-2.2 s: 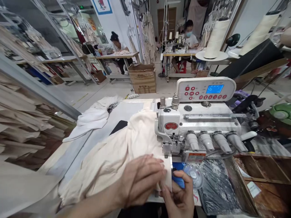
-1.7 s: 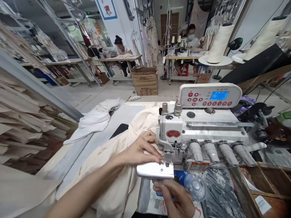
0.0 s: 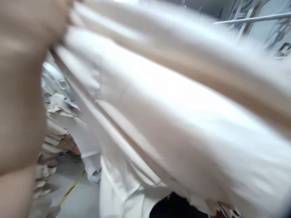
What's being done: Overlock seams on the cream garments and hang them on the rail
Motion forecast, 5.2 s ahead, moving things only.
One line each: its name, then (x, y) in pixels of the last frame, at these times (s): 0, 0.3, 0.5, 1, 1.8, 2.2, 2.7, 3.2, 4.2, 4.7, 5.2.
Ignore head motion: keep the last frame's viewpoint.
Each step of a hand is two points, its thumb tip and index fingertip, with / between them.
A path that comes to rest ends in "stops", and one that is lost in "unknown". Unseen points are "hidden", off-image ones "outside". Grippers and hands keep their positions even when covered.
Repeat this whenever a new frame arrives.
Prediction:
cream garment: hidden (142, 140) (142, 133) (144, 134) (148, 131) (152, 128) (150, 135) (147, 131) (148, 134) (143, 134) (138, 133)

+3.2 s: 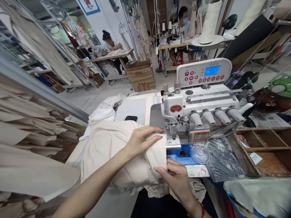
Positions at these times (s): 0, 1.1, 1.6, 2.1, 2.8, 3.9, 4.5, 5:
cream garment: (121, 153) (127, 151) (118, 154) (108, 158) (118, 161) (174, 165) (162, 166) (106, 168)
small white label: hidden hidden hidden (161, 171) (164, 186) hidden (181, 211) (179, 189)
left hand: (161, 136)/(162, 131) (160, 121)/(163, 118) outside (146, 175)/(156, 169) (166, 187)/(169, 185) unknown
right hand: (156, 165)/(167, 182) (172, 155)/(173, 161) unknown

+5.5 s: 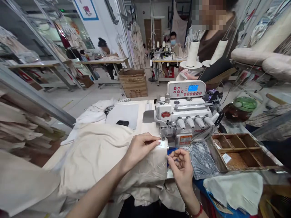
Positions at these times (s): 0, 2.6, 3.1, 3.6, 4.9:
cream garment: (109, 160) (146, 143) (136, 144) (135, 143) (141, 149)
left hand: (159, 141)/(160, 139) (144, 108)/(142, 116) (143, 152)/(142, 134) (162, 147)/(164, 144) (150, 125)/(148, 120)

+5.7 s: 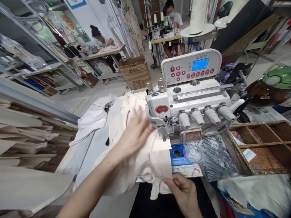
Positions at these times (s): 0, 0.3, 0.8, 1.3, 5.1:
cream garment: (134, 154) (134, 146) (125, 139) (125, 136) outside
right hand: (166, 177)/(168, 191) (168, 169)/(167, 159) (164, 147)/(164, 143) (168, 150)/(163, 138) (147, 163)/(163, 166)

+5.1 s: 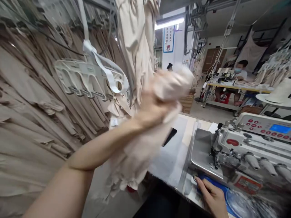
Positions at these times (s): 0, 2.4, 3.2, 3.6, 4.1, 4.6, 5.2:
cream garment: (145, 133) (169, 170) (158, 153) outside outside outside (194, 203)
left hand: (173, 109)/(171, 109) (165, 148)/(162, 159) unknown
right hand: (195, 180)/(202, 196) (210, 195)/(211, 199) outside/(209, 208) unknown

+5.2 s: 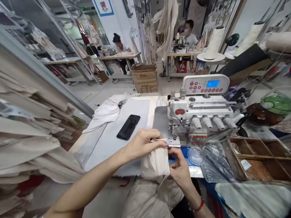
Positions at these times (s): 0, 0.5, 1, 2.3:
cream garment: (155, 182) (155, 176) (159, 180) (162, 171)
left hand: (167, 142)/(163, 146) (164, 134)/(161, 135) (166, 153)/(173, 144) (159, 150)/(160, 148)
right hand: (162, 163)/(164, 156) (167, 154)/(162, 164) (167, 163)/(172, 177) (168, 156)/(168, 159)

